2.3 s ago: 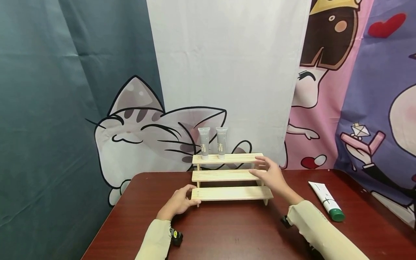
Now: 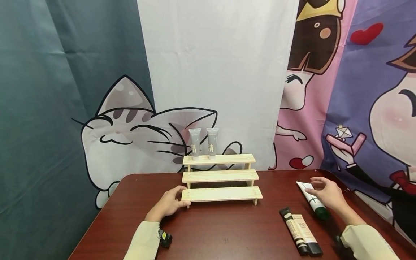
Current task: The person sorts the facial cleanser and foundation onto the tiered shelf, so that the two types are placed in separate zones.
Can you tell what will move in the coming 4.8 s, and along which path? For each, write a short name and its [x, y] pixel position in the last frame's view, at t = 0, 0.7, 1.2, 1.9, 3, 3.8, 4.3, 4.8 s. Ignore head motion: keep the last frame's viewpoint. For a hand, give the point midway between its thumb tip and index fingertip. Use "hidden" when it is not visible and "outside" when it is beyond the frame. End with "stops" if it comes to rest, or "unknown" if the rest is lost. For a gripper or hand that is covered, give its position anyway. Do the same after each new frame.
white cleanser tube with green cap: [313, 200] [313, 200] [312, 201] [311, 201] [300, 188] [284, 173] [272, 166] [260, 162]
right hand: [309, 186] [313, 195] [314, 197] [313, 198] [302, 186] [286, 170] [274, 165] [263, 160]

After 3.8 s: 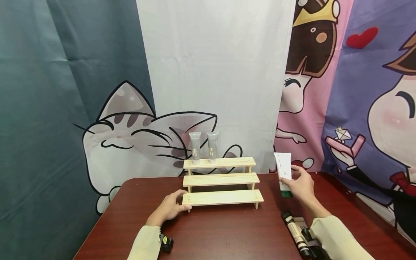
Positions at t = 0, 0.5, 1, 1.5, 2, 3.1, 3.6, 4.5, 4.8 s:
white cleanser tube with green cap: [284, 175] [272, 168] [260, 164] [255, 159] [250, 154] [237, 146] [235, 145] stops
right hand: [286, 173] [274, 167] [263, 163] [257, 157] [252, 154] [238, 145] [235, 145] [233, 147] [233, 148]

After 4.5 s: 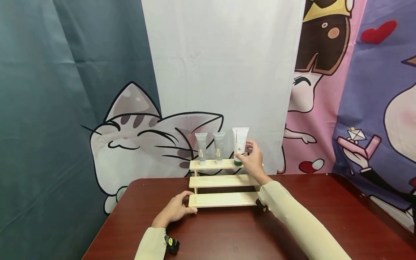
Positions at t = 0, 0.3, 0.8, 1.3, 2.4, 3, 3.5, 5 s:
slim black and beige foundation tube: [305, 240] [305, 240] [305, 240] [305, 240] [305, 240] [305, 240] [305, 239] [292, 214]
right hand: [240, 147] [240, 148] [240, 150] [246, 161] [276, 196] [296, 213] [298, 222] [289, 199]

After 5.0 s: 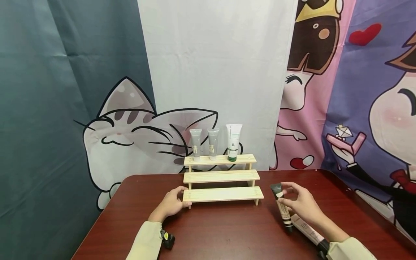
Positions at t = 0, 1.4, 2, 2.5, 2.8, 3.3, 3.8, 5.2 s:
slim black and beige foundation tube: [283, 207] [233, 180] [218, 168] [209, 166] [206, 164] [202, 163] stops
right hand: [280, 193] [235, 169] [221, 159] [212, 156] [208, 155] [204, 155] [203, 157] [204, 162]

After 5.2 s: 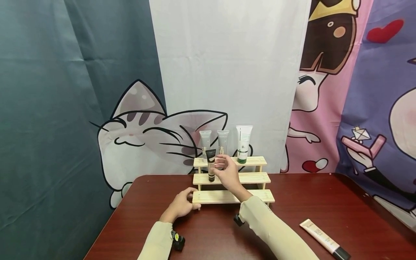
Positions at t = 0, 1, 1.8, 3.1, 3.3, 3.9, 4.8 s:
peach BB cream tube with black cap: [323, 239] [323, 239] [323, 239] [324, 240] [324, 240] [316, 230] [284, 201]
right hand: [213, 163] [240, 175] [269, 196] [311, 227] [312, 229] [304, 217] [282, 188]

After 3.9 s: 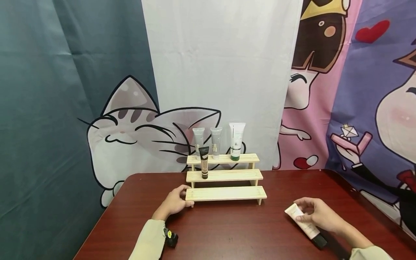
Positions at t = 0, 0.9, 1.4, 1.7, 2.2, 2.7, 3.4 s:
peach BB cream tube with black cap: [306, 225] [276, 197] [257, 183] [247, 174] [235, 164] [230, 164] [231, 164]
right hand: [295, 212] [274, 185] [256, 170] [248, 162] [237, 154] [233, 155] [235, 163]

